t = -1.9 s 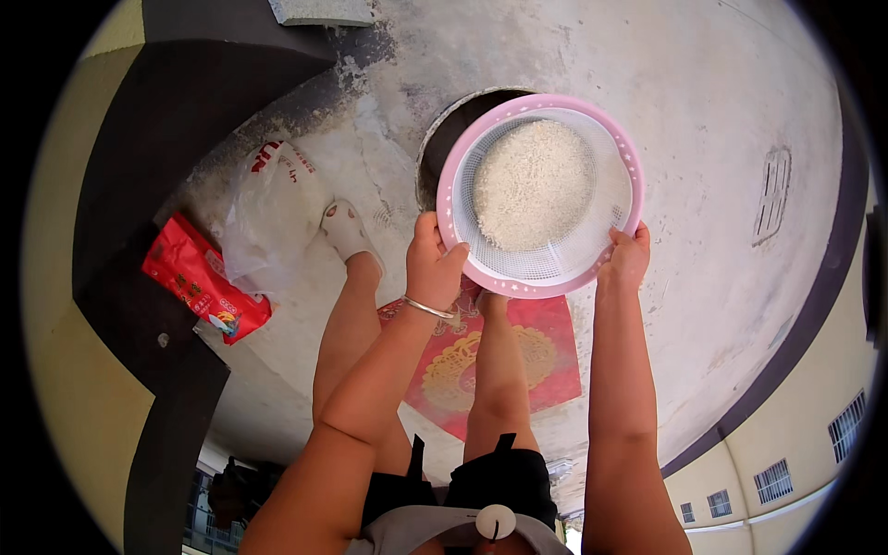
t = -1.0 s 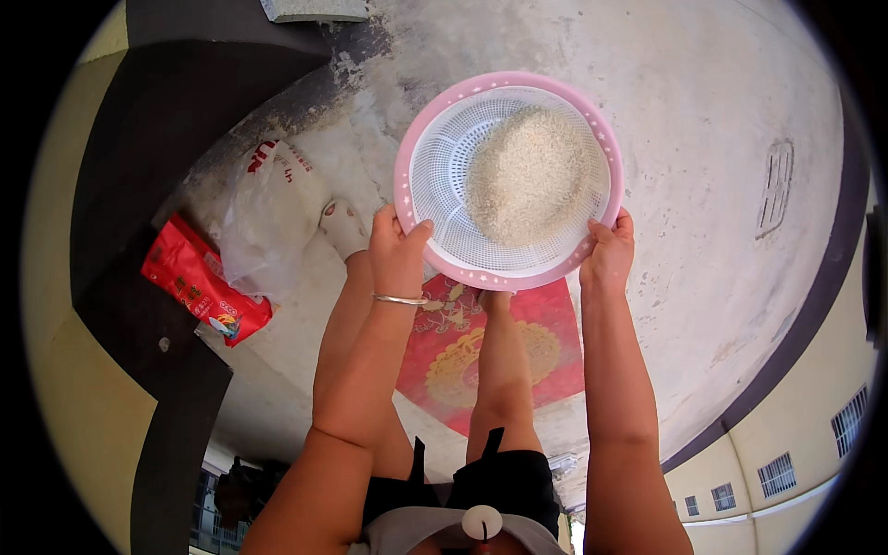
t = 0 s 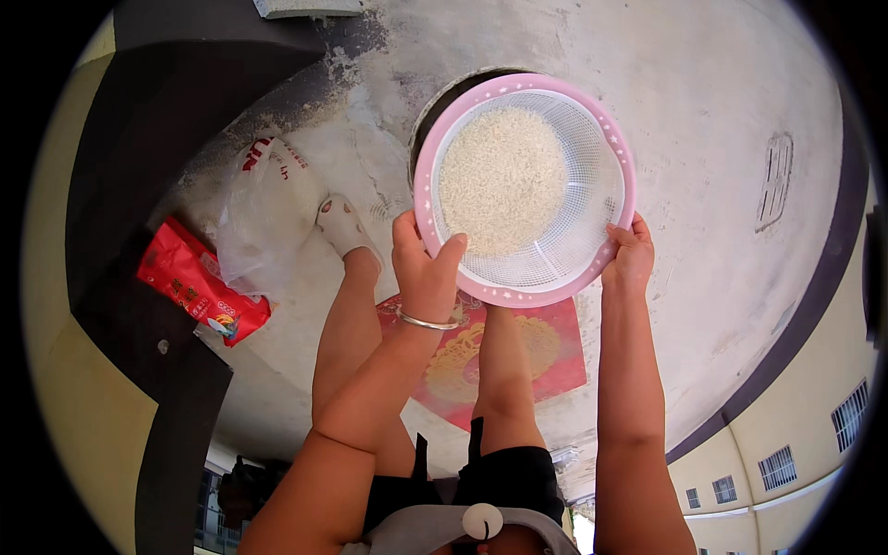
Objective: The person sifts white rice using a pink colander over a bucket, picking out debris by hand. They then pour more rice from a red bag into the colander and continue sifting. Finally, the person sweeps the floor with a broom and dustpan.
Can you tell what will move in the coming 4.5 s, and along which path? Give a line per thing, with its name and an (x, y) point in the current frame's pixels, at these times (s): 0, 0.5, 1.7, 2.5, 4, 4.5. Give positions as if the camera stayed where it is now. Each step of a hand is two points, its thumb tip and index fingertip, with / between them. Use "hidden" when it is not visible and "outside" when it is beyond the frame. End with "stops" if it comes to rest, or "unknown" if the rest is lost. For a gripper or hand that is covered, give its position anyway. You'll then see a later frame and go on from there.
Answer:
pink and white colander: (524, 190) (493, 180) (506, 186) (497, 181) (498, 179) (528, 184)
left hand: (449, 229)/(423, 209) (444, 225)/(422, 205) (446, 231)/(421, 206) (444, 235)/(417, 204) (455, 253)/(421, 217) (465, 256)/(456, 232)

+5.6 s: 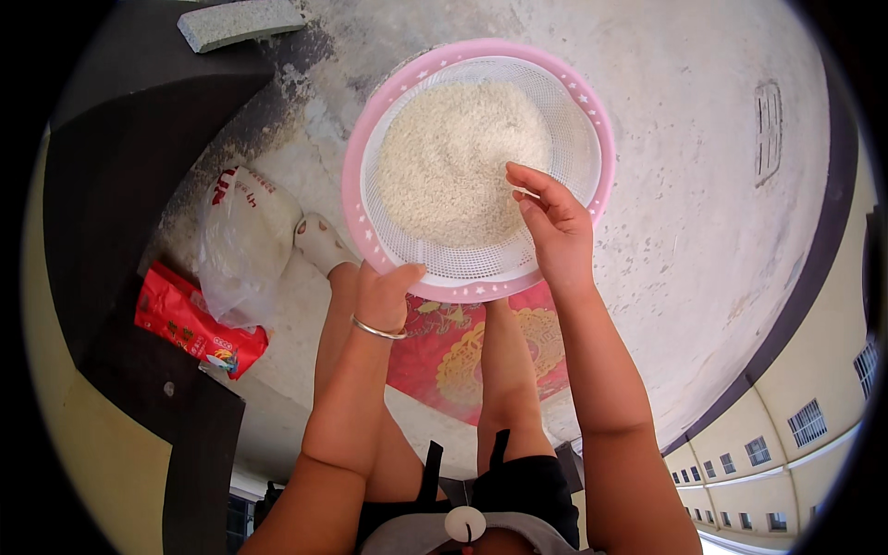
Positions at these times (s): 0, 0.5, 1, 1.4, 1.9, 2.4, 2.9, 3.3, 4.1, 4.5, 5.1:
pink and white colander: (477, 171) (475, 168) (469, 168) (469, 169) (460, 167) (462, 164) (456, 164) (456, 163) (453, 161) (489, 164) (478, 246)
left hand: (416, 267)/(412, 229) (412, 270)/(404, 233) (409, 269)/(401, 233) (409, 270)/(400, 228) (403, 269)/(393, 226) (405, 268)/(395, 225) (402, 269)/(393, 229) (403, 265)/(394, 228) (404, 262)/(396, 226) (379, 255)/(383, 202) (356, 281)/(386, 216)
right hand: (521, 207)/(511, 176) (529, 197)/(526, 184) (530, 195)/(530, 190) (516, 189)/(518, 186) (658, 197)/(657, 196) (532, 169)/(527, 161) (483, 213)/(486, 208) (482, 208)/(483, 198) (563, 198)/(584, 158) (564, 246)/(564, 207) (594, 275)/(573, 233)

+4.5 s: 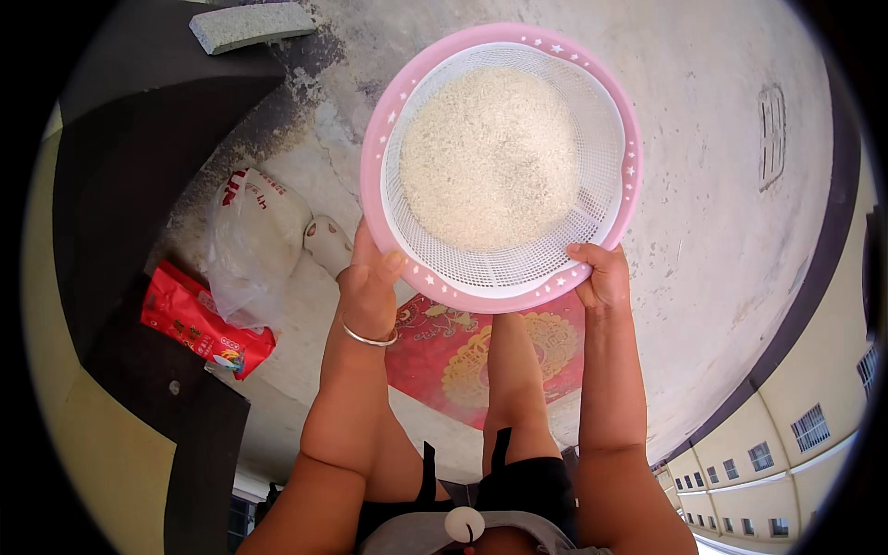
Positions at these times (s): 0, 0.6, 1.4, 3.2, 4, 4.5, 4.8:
pink and white colander: (501, 168) (491, 247) (528, 189) (541, 175) (514, 167) (472, 168) (462, 168)
left hand: (395, 254)/(398, 203) (373, 279)/(402, 217) (405, 215)/(404, 179) (406, 230)/(402, 211) (426, 229)/(394, 195) (405, 210)/(375, 179) (384, 204)/(359, 182)
right hand: (572, 249)/(573, 211) (602, 277)/(581, 236) (602, 191)/(595, 182) (634, 178)/(629, 161) (615, 181)/(608, 163) (602, 184)/(604, 166) (564, 193)/(570, 168)

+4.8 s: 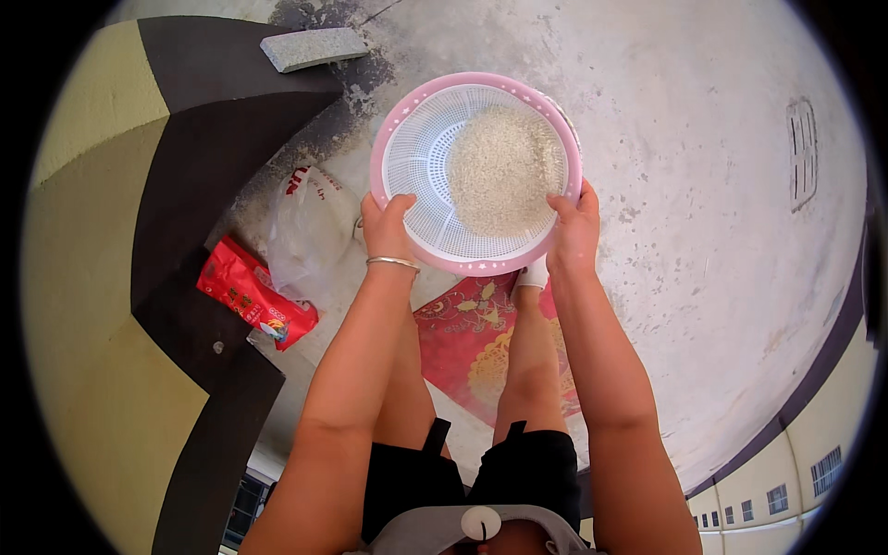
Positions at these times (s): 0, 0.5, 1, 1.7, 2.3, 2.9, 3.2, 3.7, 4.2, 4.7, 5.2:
pink and white colander: (476, 173) (517, 175) (515, 178) (503, 180) (501, 175) (512, 183) (504, 182) (514, 189) (496, 195) (501, 188) (514, 192)
left hand: (415, 196)/(401, 181) (412, 187)/(428, 186) (414, 202)/(435, 194) (390, 190)/(419, 188) (394, 198)/(425, 183) (412, 200)/(435, 198) (415, 208)/(433, 195) (432, 224)/(436, 207) (455, 276)/(448, 232) (464, 266)/(466, 234) (472, 270)/(479, 244)
right hand: (559, 196)/(569, 176) (602, 193)/(609, 181) (602, 187)/(601, 170) (585, 200)/(597, 184) (582, 198)/(597, 180) (596, 197)/(611, 182) (593, 197)/(606, 182) (612, 196)/(610, 180) (597, 179)/(600, 163) (564, 174)/(560, 149) (478, 201)/(475, 192)

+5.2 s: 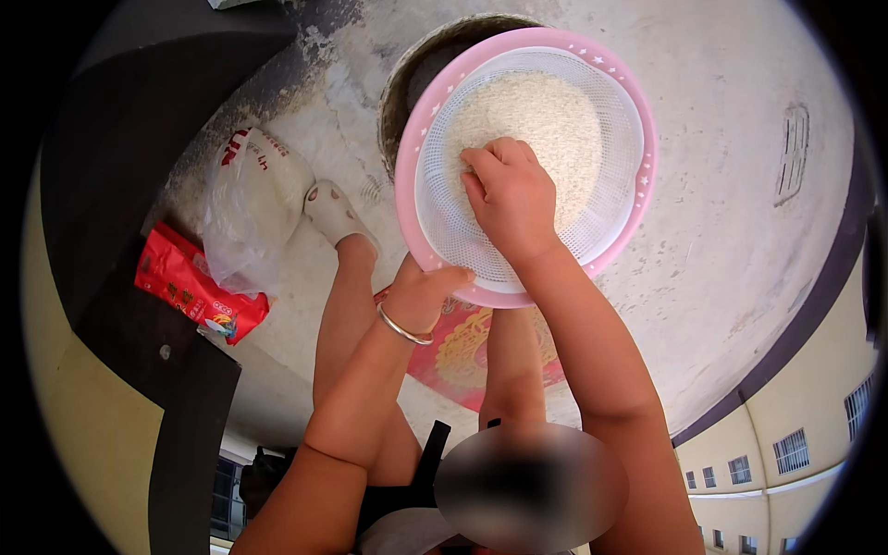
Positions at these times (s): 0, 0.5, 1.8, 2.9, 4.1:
pink and white colander: (526, 168) (522, 164) (483, 149) (502, 150) (503, 152)
left hand: (465, 274)/(472, 236) (463, 270)/(468, 240) (426, 259)/(425, 206) stops
right hand: (474, 177)/(472, 163) (469, 173)/(470, 160) (531, 176)/(505, 147) (496, 243)/(481, 213) (546, 157)/(523, 119)

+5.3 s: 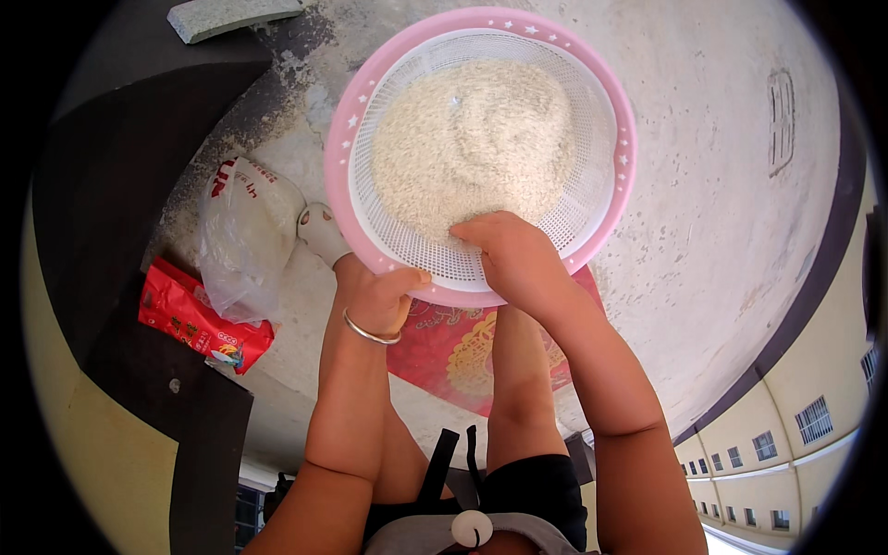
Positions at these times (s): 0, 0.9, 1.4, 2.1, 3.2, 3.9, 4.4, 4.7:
pink and white colander: (480, 157) (491, 168) (409, 269) (274, 297) (222, 306) (209, 328) (228, 347) (232, 353)
translucent plastic bag with red lettering: (247, 237) (247, 237) (247, 237) (215, 226) (214, 267) (217, 261) (230, 264) (233, 255)
left hand: (418, 273)/(416, 228) (442, 286)/(443, 246) (260, 322)/(251, 314) (186, 286)/(196, 288) (235, 341)/(222, 334) (198, 332)/(201, 325) (202, 325)/(209, 319) (208, 325)/(214, 317)
right hand: (497, 247)/(463, 230) (577, 242)/(578, 204) (496, 323)/(493, 271) (314, 297)/(314, 282) (211, 307)/(254, 276) (216, 321)/(213, 309) (231, 336)/(225, 326) (247, 349)/(239, 340)

